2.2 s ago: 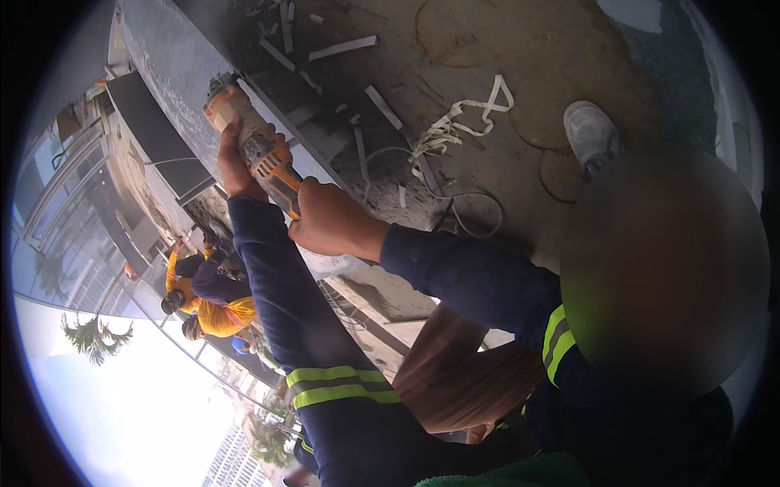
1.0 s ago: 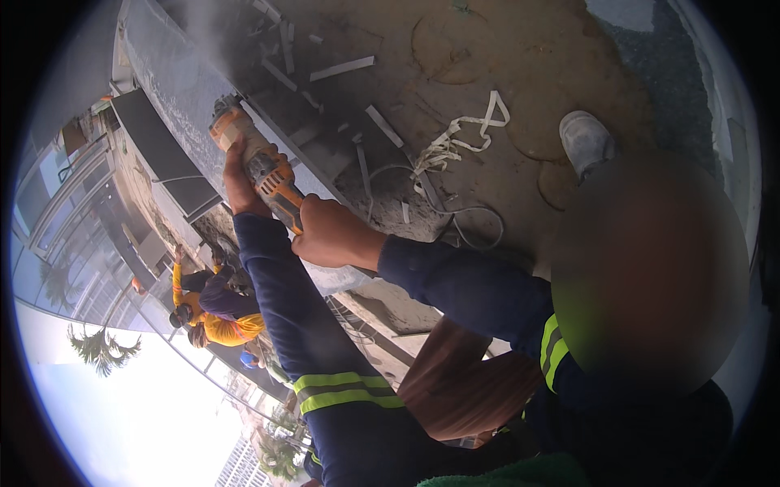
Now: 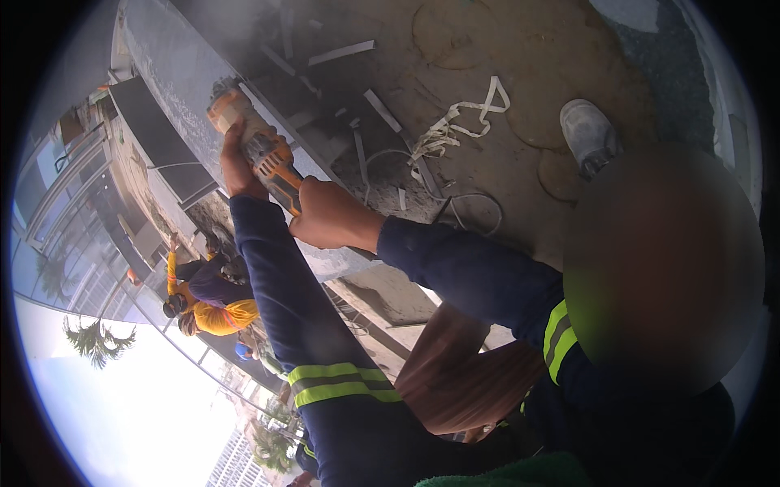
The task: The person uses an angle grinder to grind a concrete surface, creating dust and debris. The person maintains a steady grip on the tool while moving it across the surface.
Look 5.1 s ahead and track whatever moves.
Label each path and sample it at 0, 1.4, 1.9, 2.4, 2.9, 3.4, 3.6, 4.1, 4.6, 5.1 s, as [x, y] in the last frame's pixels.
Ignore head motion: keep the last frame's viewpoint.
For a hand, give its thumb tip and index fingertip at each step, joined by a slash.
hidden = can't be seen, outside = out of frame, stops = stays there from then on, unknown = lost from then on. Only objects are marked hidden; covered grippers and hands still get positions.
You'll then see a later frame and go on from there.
orange and gray angle grinder: [258, 145] [264, 149] [260, 141] [265, 149] [272, 155] [279, 162] [281, 164] [282, 166] [265, 149] [260, 146]
left hand: [237, 120]/[261, 122] [245, 126]/[265, 127] [242, 116]/[260, 118] [244, 126]/[266, 127] [250, 131]/[269, 129] [253, 137]/[275, 137] [258, 141]/[277, 139] [257, 143]/[279, 143] [247, 124]/[264, 125] [240, 119]/[260, 122]
right hand: [299, 221]/[314, 202] [311, 228]/[321, 210] [298, 219]/[311, 204] [309, 229]/[321, 209] [318, 233]/[328, 217] [325, 243]/[336, 221] [329, 247]/[338, 226] [332, 249]/[341, 231] [310, 229]/[321, 216] [304, 221]/[314, 216]

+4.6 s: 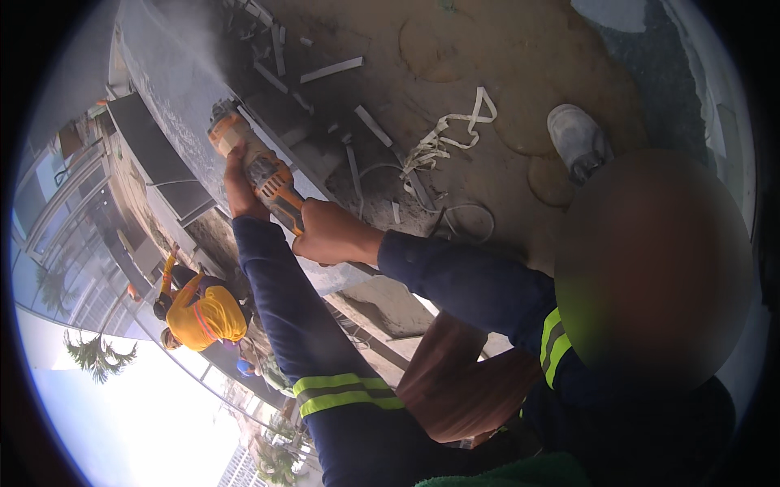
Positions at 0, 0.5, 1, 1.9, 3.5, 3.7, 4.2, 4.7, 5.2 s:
orange and gray angle grinder: [260, 167] [254, 164] [271, 181] [261, 167] [280, 196] [273, 187] [261, 169] [268, 177] [262, 172]
left hand: [241, 142]/[258, 143] [234, 138]/[254, 141] [248, 159]/[266, 157] [244, 142]/[261, 141] [256, 173]/[278, 172] [249, 165]/[270, 165] [241, 145]/[258, 144] [249, 154]/[265, 151] [244, 150]/[261, 148]
right hand: [304, 243]/[315, 231] [299, 236]/[308, 231] [319, 260]/[329, 240] [304, 243]/[312, 235] [331, 276]/[340, 256] [321, 266]/[330, 249] [305, 244]/[313, 239] [316, 257]/[324, 249] [306, 246]/[314, 241]

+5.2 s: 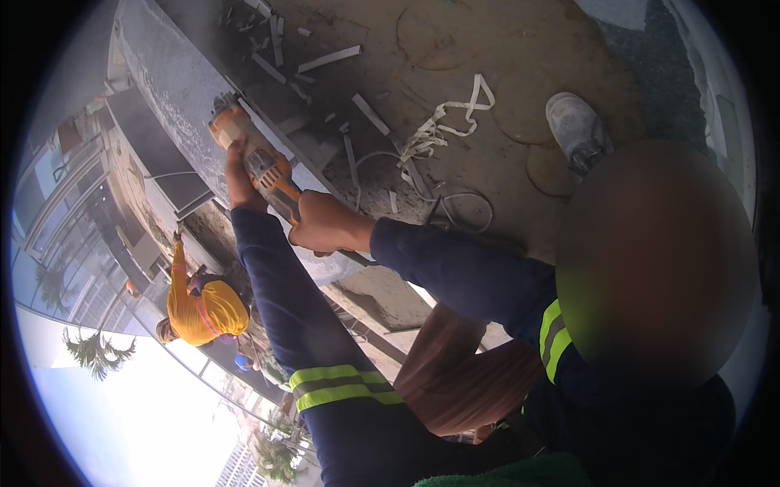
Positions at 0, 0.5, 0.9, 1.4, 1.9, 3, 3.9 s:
orange and gray angle grinder: [257, 159] [267, 170] [261, 162] [268, 170] [263, 164] [265, 165] [280, 182]
left hand: [240, 138]/[257, 136] [246, 150]/[263, 146] [243, 142]/[259, 139] [248, 151]/[265, 146] [244, 144]/[262, 141] [245, 143]/[266, 142] [255, 166]/[277, 157]
right hand: [301, 234]/[309, 228] [315, 249]/[323, 242] [305, 242]/[312, 233] [315, 252]/[323, 242] [306, 245]/[314, 235] [308, 245]/[318, 237] [330, 262]/[337, 244]

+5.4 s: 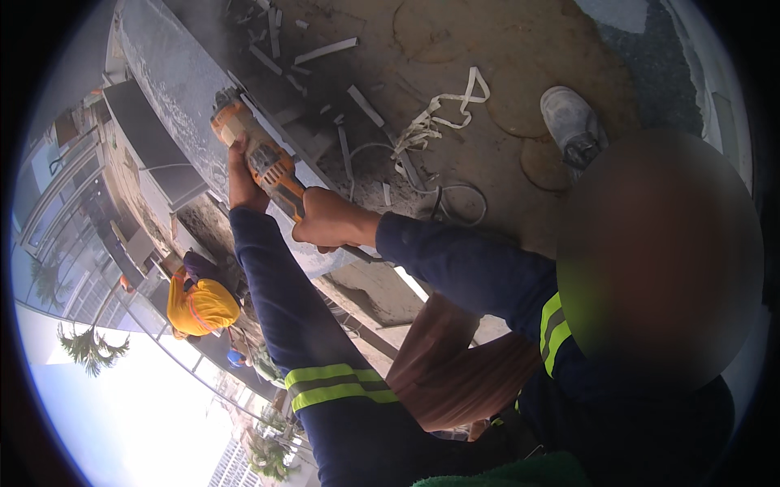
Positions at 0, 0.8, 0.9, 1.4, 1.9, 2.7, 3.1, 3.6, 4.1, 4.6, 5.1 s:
orange and gray angle grinder: [260, 155] [273, 173] [274, 175] [282, 180] [273, 170] [273, 169] [270, 165] [272, 168] [269, 165] [277, 174] [276, 173]
left hand: [239, 136]/[258, 133] [247, 156]/[273, 153] [248, 158]/[275, 156] [258, 163]/[278, 158] [251, 153]/[269, 147] [251, 150]/[270, 146] [249, 146]/[268, 142] [251, 148]/[270, 146] [250, 145]/[268, 143] [256, 156]/[272, 150] [255, 154]/[273, 150]
right hand: [303, 233]/[312, 229] [320, 256]/[328, 244] [322, 258]/[330, 246] [331, 262]/[339, 246] [320, 250]/[326, 240] [320, 250]/[327, 239] [314, 243]/[320, 236] [317, 249]/[325, 235] [312, 243]/[317, 233] [328, 254]/[334, 245] [321, 252]/[327, 240]

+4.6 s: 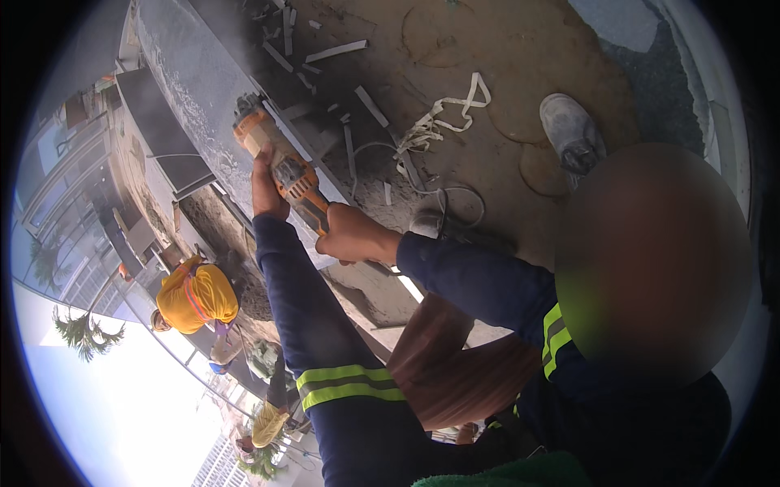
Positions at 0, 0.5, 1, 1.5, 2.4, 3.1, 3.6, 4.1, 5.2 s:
orange and gray angle grinder: [284, 166] [283, 164] [279, 159] [289, 169] [287, 169] [296, 181] [292, 176] [285, 165] [303, 190]
left hand: [265, 147]/[280, 144] [263, 145]/[281, 143] [262, 139]/[280, 139] [268, 150]/[283, 147] [269, 150]/[283, 148] [275, 164]/[291, 159] [269, 156]/[288, 157] [266, 146]/[282, 145] [280, 170]/[297, 168]
right hand: [328, 245]/[334, 237] [321, 243]/[328, 232] [316, 238]/[324, 230] [328, 247]/[335, 238] [325, 249]/[333, 240] [338, 261]/[343, 248] [332, 254]/[339, 248] [323, 241]/[328, 238] [347, 269]/[352, 264]

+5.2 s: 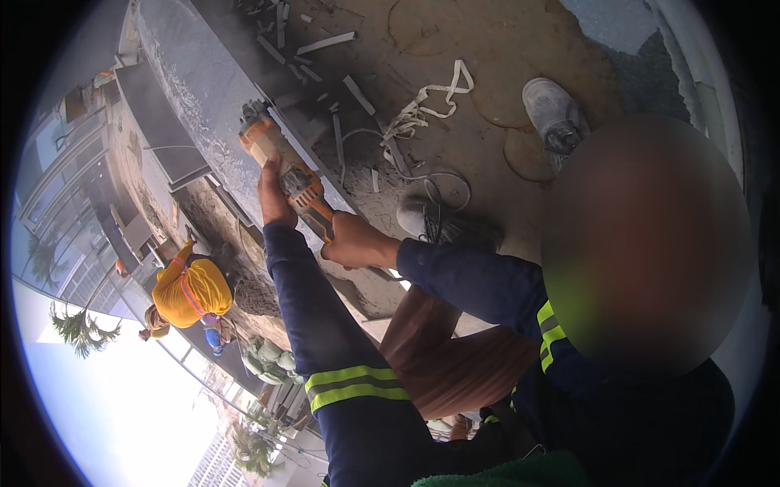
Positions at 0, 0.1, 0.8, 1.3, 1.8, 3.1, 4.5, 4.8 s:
orange and gray angle grinder: [290, 174] [291, 175] [278, 155] [274, 149] [283, 163] [286, 167] [276, 159] [275, 155]
left hand: [268, 155]/[285, 154] [270, 156]/[286, 155] [259, 135]/[276, 137] [256, 132]/[270, 131] [264, 144]/[280, 144] [268, 151]/[282, 148] [258, 143]/[274, 144] [258, 137]/[275, 137]
right hand: [330, 250]/[336, 246] [331, 249]/[337, 246] [312, 232]/[318, 228] [304, 223]/[313, 221] [319, 239]/[327, 234] [323, 248]/[330, 240] [311, 237]/[318, 233] [311, 229]/[319, 226]

